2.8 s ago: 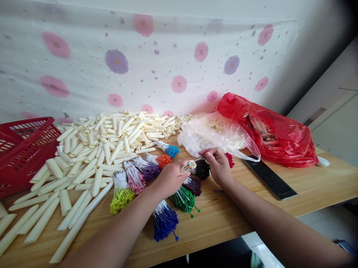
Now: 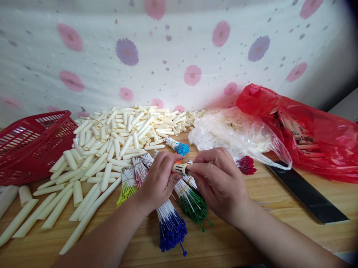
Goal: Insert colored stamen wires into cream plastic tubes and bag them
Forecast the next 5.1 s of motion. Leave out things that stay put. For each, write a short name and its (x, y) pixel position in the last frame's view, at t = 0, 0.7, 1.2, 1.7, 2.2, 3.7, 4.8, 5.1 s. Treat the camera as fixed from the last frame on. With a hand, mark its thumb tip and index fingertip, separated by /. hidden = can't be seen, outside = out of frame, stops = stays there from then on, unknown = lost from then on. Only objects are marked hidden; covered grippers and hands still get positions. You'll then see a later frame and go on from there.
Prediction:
cream slotted plastic tube: (180, 168) (183, 166) (173, 163) (168, 160) (168, 163) (169, 157) stops
bundle of red-tipped stamen wires: (242, 165) (242, 165) (234, 160) (235, 156) (179, 165) (229, 154) (212, 159) (214, 159)
left hand: (182, 176)/(185, 160) (179, 167)/(178, 160) (172, 163)/(172, 165) (176, 163)/(175, 168) (186, 170)/(192, 157) (184, 162)/(186, 162) (182, 162)/(183, 163) (181, 161)/(182, 161)
right hand: (195, 171)/(189, 172) (193, 166)/(190, 169) (234, 159)/(231, 157) (236, 160)/(236, 157) (181, 163)/(181, 158) (215, 155)/(209, 153) (220, 162)/(218, 161) (219, 154)/(218, 156)

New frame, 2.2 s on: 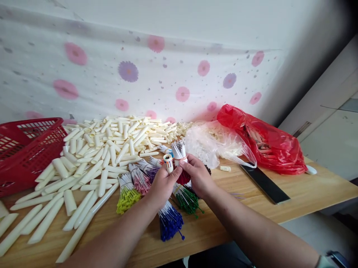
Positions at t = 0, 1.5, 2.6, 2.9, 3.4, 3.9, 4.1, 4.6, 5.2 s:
bundle of red-tipped stamen wires: (181, 162) (214, 157) (202, 161) stops
red-tipped stamen wire: hidden hidden hidden hidden hidden hidden hidden (220, 153) (216, 168)
left hand: (184, 167)/(187, 158) (181, 163)/(181, 165) stops
right hand: (181, 161)/(179, 160) (203, 160)/(198, 158) (208, 165)/(206, 165) (207, 158)/(206, 160) (207, 159)/(206, 160) (209, 153)/(208, 157) (210, 153)/(209, 156) (218, 155)/(216, 156) (214, 170)/(214, 170)

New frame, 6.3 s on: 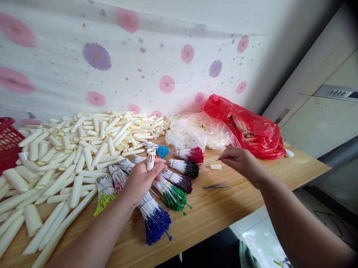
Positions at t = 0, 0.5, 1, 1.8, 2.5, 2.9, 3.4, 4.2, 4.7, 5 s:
cream slotted plastic tube: (150, 159) (149, 159) (149, 161) (148, 164) (152, 166) (153, 168) (155, 167) (161, 168) stops
red-tipped stamen wire: (213, 161) (168, 166) (163, 160) (164, 164) (184, 166) (167, 163) (166, 161) (167, 167) stops
left hand: (164, 163)/(164, 162) (164, 170)/(162, 173) (165, 166)/(162, 169) (166, 167)/(164, 170) (155, 170)/(160, 160) (156, 170)/(161, 162) (157, 169)/(161, 162) (161, 171)/(162, 161) stops
right hand: (220, 159)/(218, 162) (175, 162)/(172, 165) (170, 164)/(161, 156) (167, 164)/(163, 165) (200, 181)/(195, 164) (186, 171)/(176, 169) (187, 166)/(176, 164) (171, 166)/(169, 166) stops

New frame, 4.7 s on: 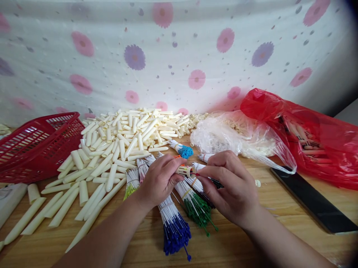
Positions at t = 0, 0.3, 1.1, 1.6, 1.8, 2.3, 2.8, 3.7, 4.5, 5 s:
cream slotted plastic tube: (185, 171) (185, 173) (186, 167) (186, 166) (187, 166) (185, 164) (174, 168) (134, 156) (139, 161) (142, 164)
metal tweezers: (267, 211) (267, 211) hidden hidden hidden hidden hidden (243, 192) (248, 196) (248, 196)
left hand: (184, 179)/(186, 162) (185, 180)/(188, 164) (186, 173)/(182, 160) (185, 171)/(180, 160) (186, 172)/(182, 160) (183, 168)/(179, 159) (184, 174)/(177, 177) (154, 152)/(152, 163) unknown
right hand: (203, 178)/(199, 176) (200, 176)/(196, 175) (196, 168)/(193, 174) (193, 166)/(194, 169) (192, 166)/(195, 169) (194, 164)/(196, 171) (224, 172)/(217, 164) (249, 195)/(246, 195) (205, 151)/(203, 152) unknown

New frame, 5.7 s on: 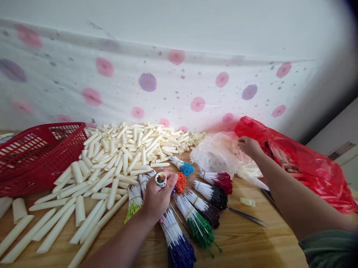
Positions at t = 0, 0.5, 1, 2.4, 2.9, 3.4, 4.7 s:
cream slotted plastic tube: (161, 179) (160, 176) (167, 178) (182, 190) (192, 197) (173, 183) (177, 185)
cream plastic plunger rod: hidden hidden hidden (204, 192) (208, 190) (200, 185) (195, 187)
left hand: (173, 176)/(171, 190) (174, 173)/(170, 187) (180, 177)/(177, 189) (200, 195)/(201, 198) (209, 204)/(206, 208) (195, 190)/(196, 189) (193, 188)/(192, 195)
right hand: (237, 142)/(237, 143) (206, 160)/(206, 158) (210, 158)/(209, 158) (206, 185)/(206, 186) (212, 186)/(209, 187) (212, 185)/(208, 184) (202, 181)/(202, 191)

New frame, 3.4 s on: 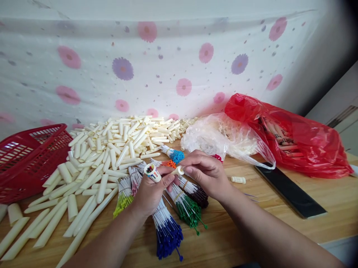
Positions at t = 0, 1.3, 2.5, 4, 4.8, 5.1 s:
cream slotted plastic tube: (152, 172) (159, 173) (156, 171) (172, 190) (165, 176) (171, 181)
left hand: (175, 176)/(179, 175) (175, 174)/(175, 181) (171, 171)/(168, 183) (172, 175)/(173, 181) stops
right hand: (187, 170)/(182, 169) (182, 166)/(185, 176) (181, 167)/(182, 171) (182, 170)/(186, 176) (183, 168)/(183, 174) (182, 168)/(183, 173)

